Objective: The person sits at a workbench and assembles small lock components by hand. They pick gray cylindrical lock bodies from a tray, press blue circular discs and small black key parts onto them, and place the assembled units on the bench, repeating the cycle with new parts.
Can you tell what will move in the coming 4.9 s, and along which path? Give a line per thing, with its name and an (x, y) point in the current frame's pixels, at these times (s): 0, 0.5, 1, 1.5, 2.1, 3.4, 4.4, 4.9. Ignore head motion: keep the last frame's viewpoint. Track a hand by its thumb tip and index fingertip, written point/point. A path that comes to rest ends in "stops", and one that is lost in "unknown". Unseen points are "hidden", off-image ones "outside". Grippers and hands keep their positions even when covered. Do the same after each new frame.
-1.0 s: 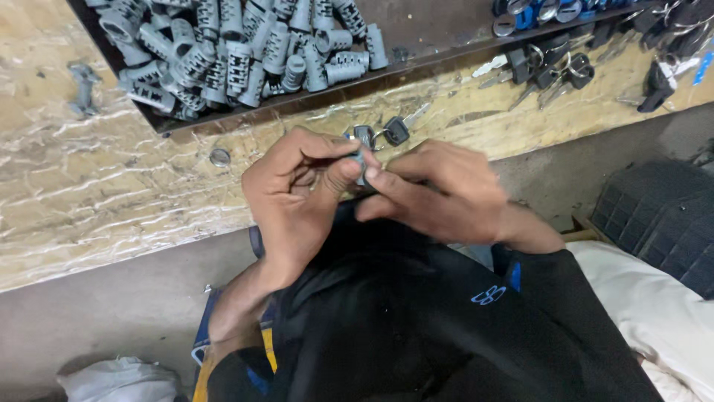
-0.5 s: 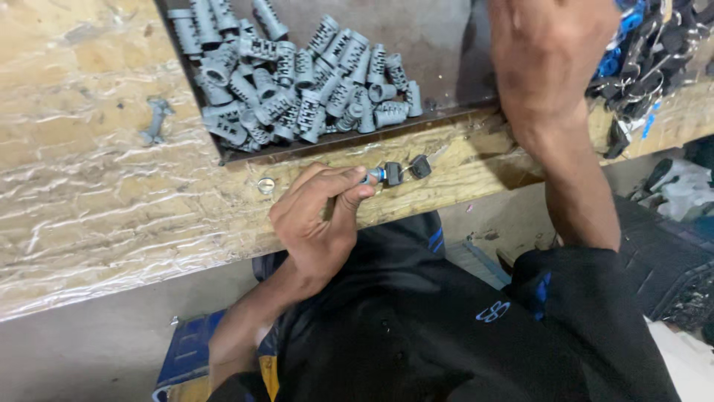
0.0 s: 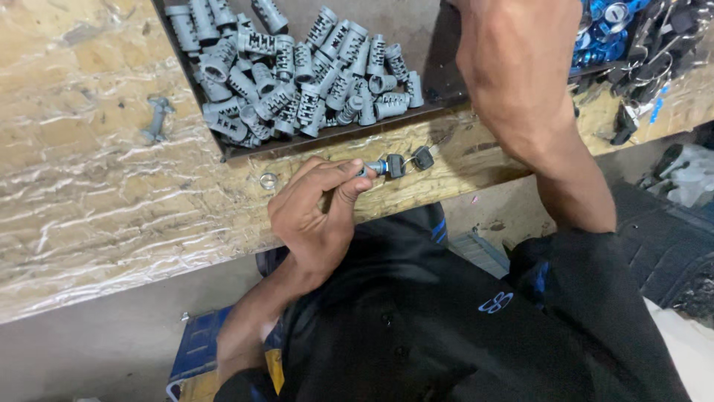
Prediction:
pair of black-headed keys on a ring: (409, 162) (409, 162) (409, 162) (433, 164) (443, 149) hidden hidden hidden
gray lock cylinder with blue end: (377, 168) (377, 168) (377, 168) (392, 151) (453, 112) hidden hidden hidden
gray lock cylinder: hidden hidden hidden (351, 184) (366, 185) hidden hidden hidden
blue circular lock cap: hidden (407, 227) (403, 226) (360, 184) (378, 184) hidden hidden hidden
left hand: (366, 172)/(357, 165) (411, 227)/(409, 222) (423, 210)/(429, 196) (364, 191)/(369, 173) (381, 190)/(383, 174) (391, 178)/(401, 190) (373, 151)/(383, 160) (370, 174)/(373, 165)
right hand: outside/(465, 2) (413, 231)/(416, 215) (406, 239)/(414, 223) (433, 153)/(433, 134) (435, 160)/(449, 145) unknown

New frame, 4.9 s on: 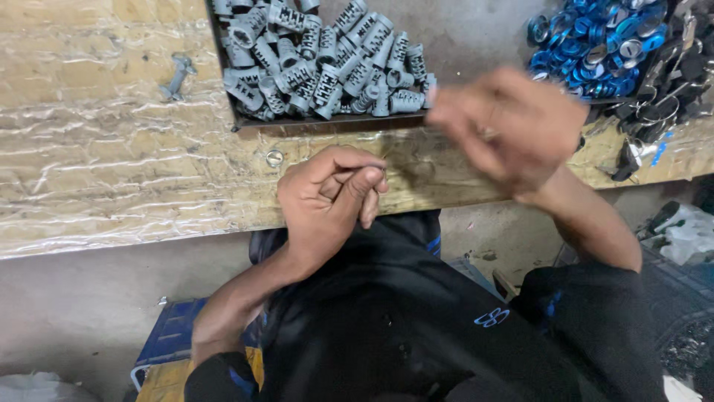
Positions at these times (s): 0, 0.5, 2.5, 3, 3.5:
left hand: (378, 175)/(382, 167) (385, 162)/(384, 163) (388, 163)/(384, 156) (372, 155)/(369, 155) (357, 148)/(360, 153)
right hand: (431, 121)/(430, 107) outside unknown

